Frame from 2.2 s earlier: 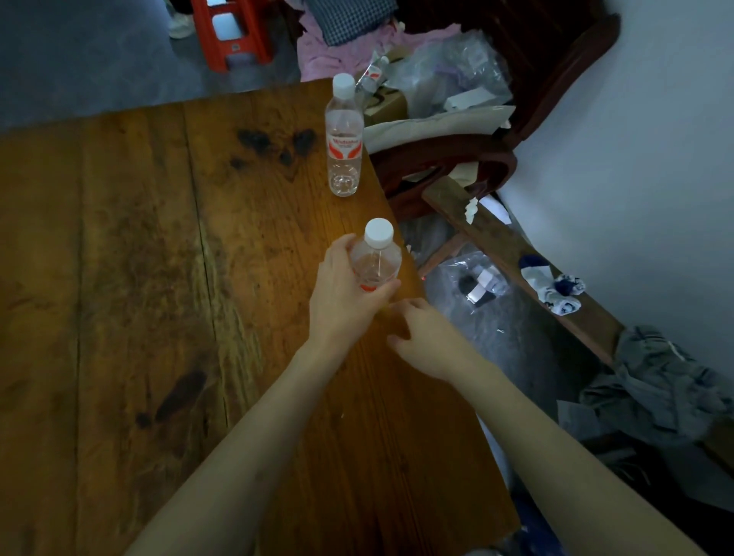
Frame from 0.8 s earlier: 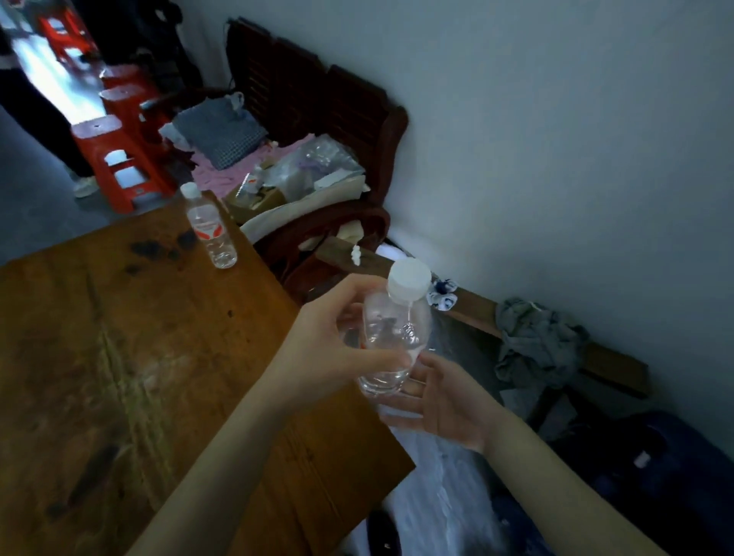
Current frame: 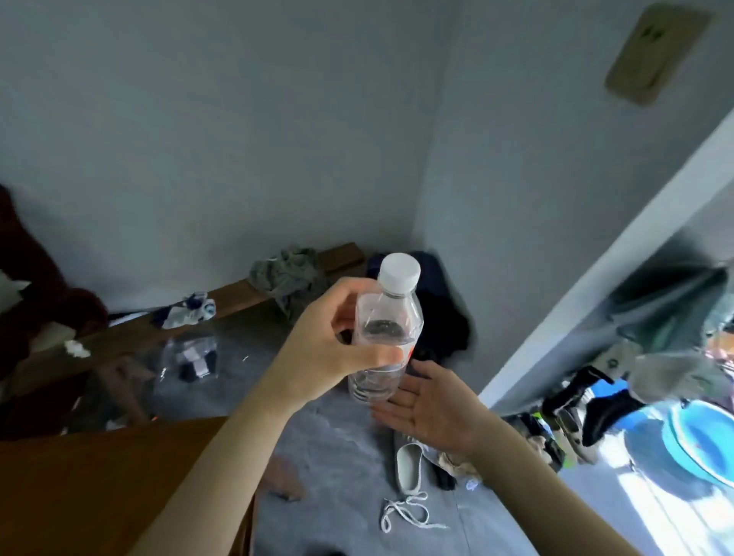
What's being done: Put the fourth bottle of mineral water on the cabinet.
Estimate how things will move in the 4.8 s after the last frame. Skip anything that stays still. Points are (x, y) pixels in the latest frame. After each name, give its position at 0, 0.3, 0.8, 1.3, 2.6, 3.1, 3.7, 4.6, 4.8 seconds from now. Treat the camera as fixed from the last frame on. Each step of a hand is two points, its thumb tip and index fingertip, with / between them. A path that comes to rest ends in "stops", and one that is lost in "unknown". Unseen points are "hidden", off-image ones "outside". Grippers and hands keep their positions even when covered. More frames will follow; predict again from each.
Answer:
clear water bottle with white cap and red label: (385, 332) (605, 436) outside hidden hidden hidden hidden hidden hidden
left hand: (401, 359)/(389, 295) (629, 482)/(612, 389) outside unknown
right hand: (404, 368)/(374, 384) (566, 459)/(527, 468) outside unknown

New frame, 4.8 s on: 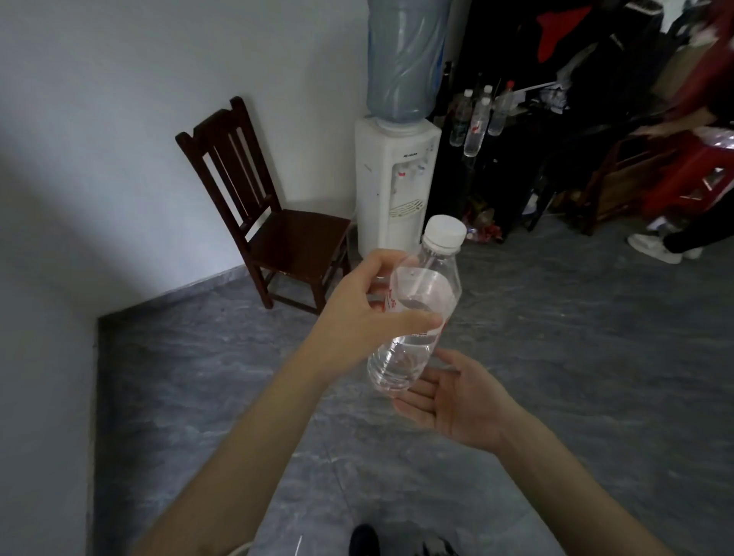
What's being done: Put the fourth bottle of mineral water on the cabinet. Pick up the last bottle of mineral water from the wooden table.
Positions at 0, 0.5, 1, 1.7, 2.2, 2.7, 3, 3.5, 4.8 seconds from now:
clear water bottle with white cap and red label: (417, 306) (457, 182) (465, 136) (447, 79) (466, 77) (493, 97) (495, 109) (493, 125) (491, 133)
left hand: (434, 321)/(417, 267) (470, 184)/(452, 160) (476, 137)/(463, 115) (453, 81)/(448, 64) (472, 80)/(469, 63) (498, 99)/(494, 90) (500, 110)/(496, 101) (499, 127)/(492, 116) (475, 84)/(472, 67)
right hand: (426, 353)/(388, 372) (459, 241)/(430, 258) (463, 190)/(441, 205) (443, 125)/(426, 135) (461, 120)/(445, 129) (487, 127)/(474, 135) (492, 146)/(481, 152) (496, 147)/(487, 152) (496, 82)/(500, 84)

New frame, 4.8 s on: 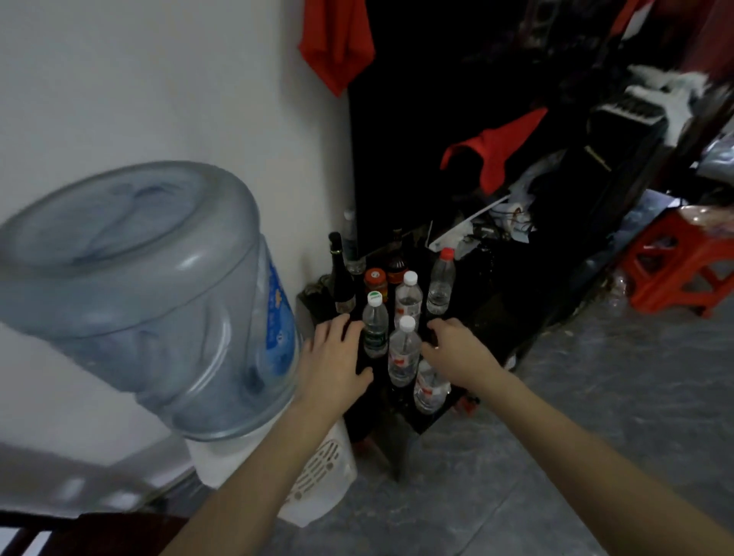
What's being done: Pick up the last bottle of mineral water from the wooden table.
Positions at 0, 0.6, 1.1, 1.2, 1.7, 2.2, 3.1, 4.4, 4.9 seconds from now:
left hand: (372, 365)/(362, 318) (280, 540)/(266, 460) outside outside unknown
right hand: (420, 340)/(429, 326) (361, 518)/(367, 448) outside outside unknown

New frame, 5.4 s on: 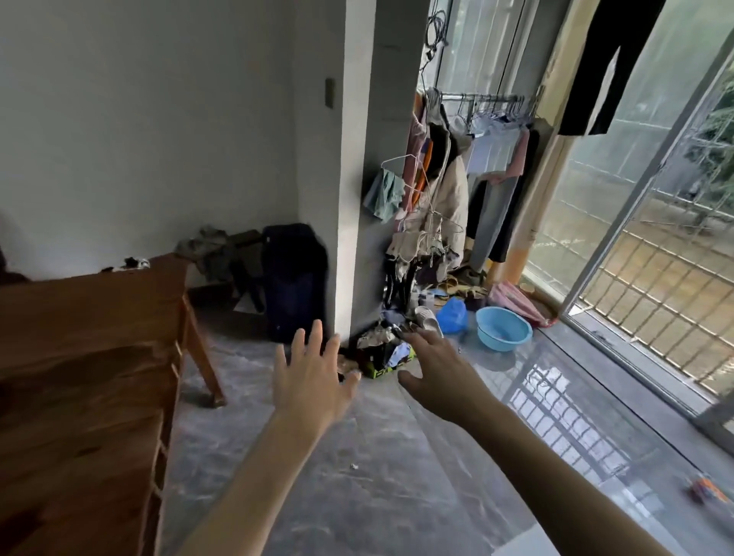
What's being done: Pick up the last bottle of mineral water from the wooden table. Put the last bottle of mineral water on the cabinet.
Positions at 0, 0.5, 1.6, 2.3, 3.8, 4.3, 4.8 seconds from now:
left hand: (358, 365)/(335, 326) (336, 286)/(317, 262) (235, 236)/(208, 230) (133, 246)/(100, 248) outside outside (21, 229)/outside
right hand: (399, 372)/(402, 336) (371, 291)/(371, 271) (251, 234)/(241, 224) (138, 236)/(124, 232) outside outside (30, 255)/(28, 271)

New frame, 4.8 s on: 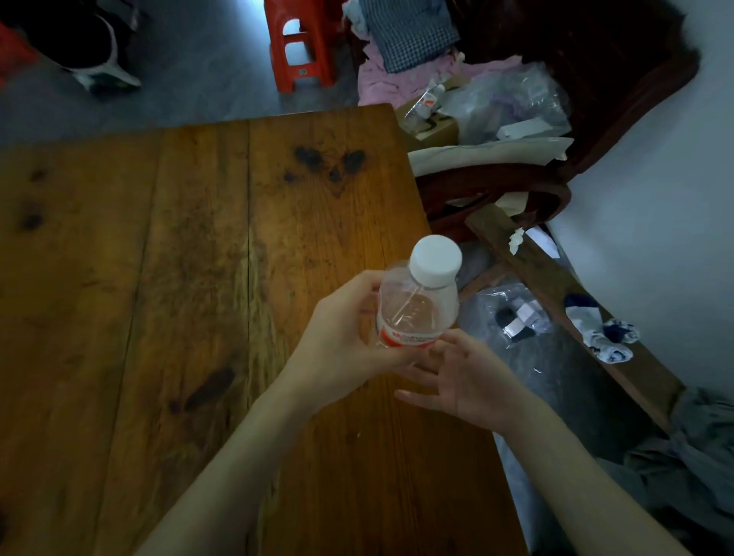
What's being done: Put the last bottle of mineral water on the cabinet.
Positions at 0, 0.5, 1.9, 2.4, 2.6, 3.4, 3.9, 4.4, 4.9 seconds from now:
clear water bottle with white cap and red label: (415, 304) (486, 476) hidden hidden hidden hidden hidden hidden hidden
left hand: (424, 347)/(407, 283) (470, 466)/(451, 369) unknown
right hand: (432, 331)/(398, 342) (471, 412)/(424, 415) unknown

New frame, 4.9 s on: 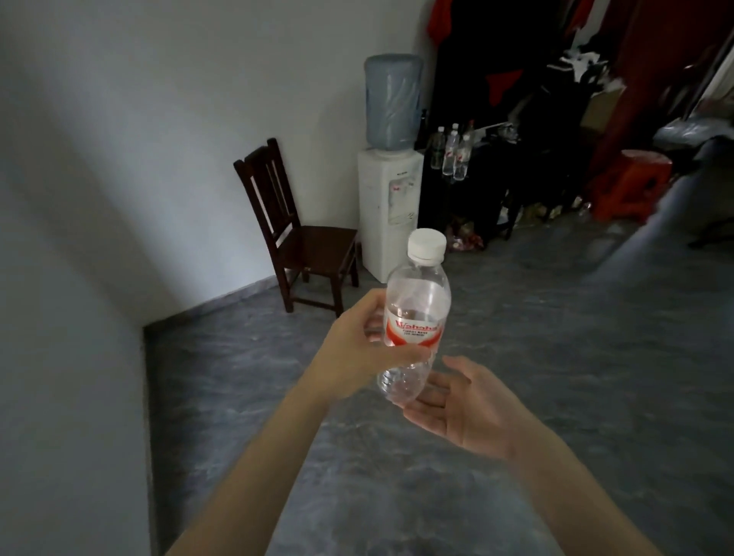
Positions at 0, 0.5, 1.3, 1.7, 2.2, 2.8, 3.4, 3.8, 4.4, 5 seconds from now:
clear water bottle with white cap and red label: (415, 319) (440, 224) (436, 139) (457, 116) (472, 111) (476, 95) (485, 99) (479, 112) (468, 127) (469, 137)
left hand: (420, 357)/(408, 303) (450, 244)/(437, 217) (440, 146)/(435, 136) (460, 123)/(455, 109) (476, 114)/(471, 107) (477, 100)/(476, 91) (486, 101)/(484, 96) (481, 113)/(478, 109) (469, 129)/(469, 125) (467, 141)/(468, 135)
right hand: (437, 363)/(405, 380) (453, 266)/(429, 282) (443, 173)/(427, 186) (462, 148)/(449, 159) (476, 137)/(464, 147) (480, 120)/(470, 127) (490, 122)/(480, 129) (481, 134)/(473, 141) (471, 151)/(464, 152) (471, 155)/(466, 161)

